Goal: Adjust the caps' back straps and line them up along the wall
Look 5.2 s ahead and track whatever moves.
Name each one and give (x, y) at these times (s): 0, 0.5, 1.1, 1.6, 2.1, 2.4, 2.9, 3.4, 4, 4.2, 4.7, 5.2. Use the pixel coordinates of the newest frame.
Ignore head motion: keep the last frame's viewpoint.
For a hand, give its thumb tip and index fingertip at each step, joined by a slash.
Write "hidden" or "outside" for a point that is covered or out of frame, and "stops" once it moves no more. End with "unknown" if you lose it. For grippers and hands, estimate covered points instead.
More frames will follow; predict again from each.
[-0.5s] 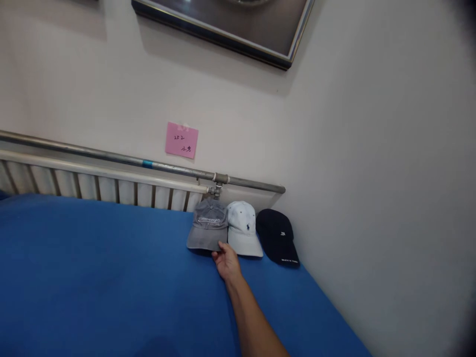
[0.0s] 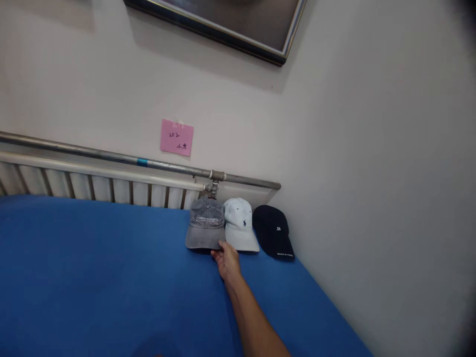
right hand: (221, 237)/(220, 236) (209, 322)/(206, 317) outside outside outside outside outside outside outside outside outside outside

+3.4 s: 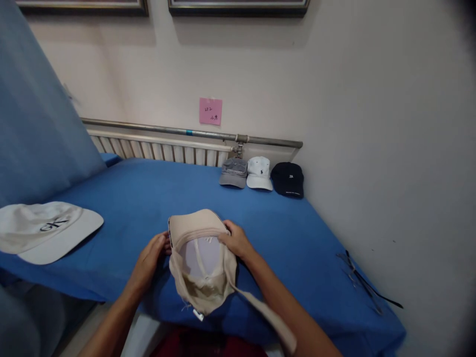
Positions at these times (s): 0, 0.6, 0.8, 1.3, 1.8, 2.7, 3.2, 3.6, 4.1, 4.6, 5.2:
beige baseball cap: (202, 260) (197, 267) (196, 268) (196, 267) (198, 263) (201, 256) (198, 255) (197, 258) (194, 264) (190, 265) (190, 263)
left hand: (165, 235)/(172, 231) (172, 242)/(176, 234) (171, 244)/(175, 234) (171, 244)/(176, 235) (167, 239)/(167, 232) (177, 286)/(195, 270) (184, 291)/(197, 288) (162, 290)/(176, 277) (179, 293)/(187, 295) (182, 294)/(185, 293) (184, 296)/(187, 294)
right hand: (218, 235)/(216, 230) (212, 237)/(215, 231) (212, 236)/(215, 230) (211, 239)/(215, 230) (215, 236)/(216, 232) (230, 309)/(200, 305) (229, 302)/(214, 299) (250, 294)/(240, 289) (213, 323)/(208, 308) (222, 317)/(199, 331) (205, 345)/outside

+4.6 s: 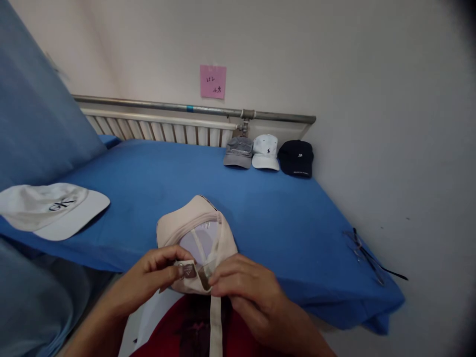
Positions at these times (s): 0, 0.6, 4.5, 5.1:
beige baseball cap: (196, 241) (196, 239) (187, 234) (193, 234)
left hand: (190, 268)/(192, 266) (192, 270)/(195, 267) (184, 262)/(187, 247) (190, 265)/(191, 255)
right hand: (230, 289)/(208, 301) (214, 312)/(196, 326) (198, 254)/(202, 254) (208, 246)/(213, 249)

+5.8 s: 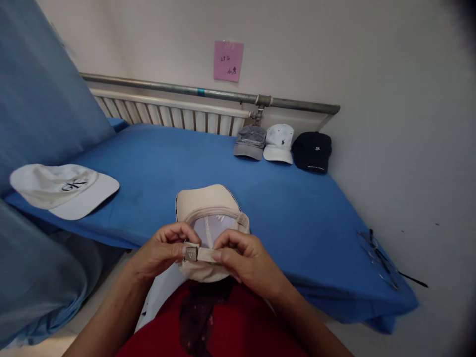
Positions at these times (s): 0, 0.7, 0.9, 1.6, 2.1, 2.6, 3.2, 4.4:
left hand: (191, 249)/(192, 244) (196, 247)/(197, 245) (198, 247)/(198, 247) (197, 270)/(201, 252) (198, 270)/(205, 255) (202, 264)/(207, 250) (203, 268)/(211, 253) (205, 268)/(212, 254)
right hand: (213, 252)/(217, 257) (211, 255)/(216, 259) (212, 254)/(216, 259) (215, 254)/(218, 258) (214, 256)/(219, 259) (218, 255)/(218, 250) (217, 257)/(220, 252) (219, 262)/(219, 250)

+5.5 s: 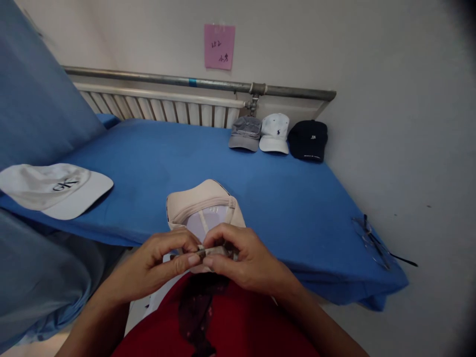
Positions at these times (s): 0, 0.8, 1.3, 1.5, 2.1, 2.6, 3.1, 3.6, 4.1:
left hand: (198, 256)/(197, 268) (207, 259)/(207, 252) (208, 262)/(203, 260) (208, 258)/(203, 258) (195, 246)/(203, 246) (198, 243)/(196, 236) (203, 235)/(202, 236) (204, 233)/(198, 247) (200, 242)/(204, 229)
right hand: (206, 259)/(205, 252) (207, 262)/(203, 254) (213, 262)/(210, 252) (211, 260)/(211, 257) (222, 243)/(225, 251) (216, 247)/(211, 233) (217, 245)/(213, 232) (217, 245)/(212, 231) (219, 246)/(217, 234)

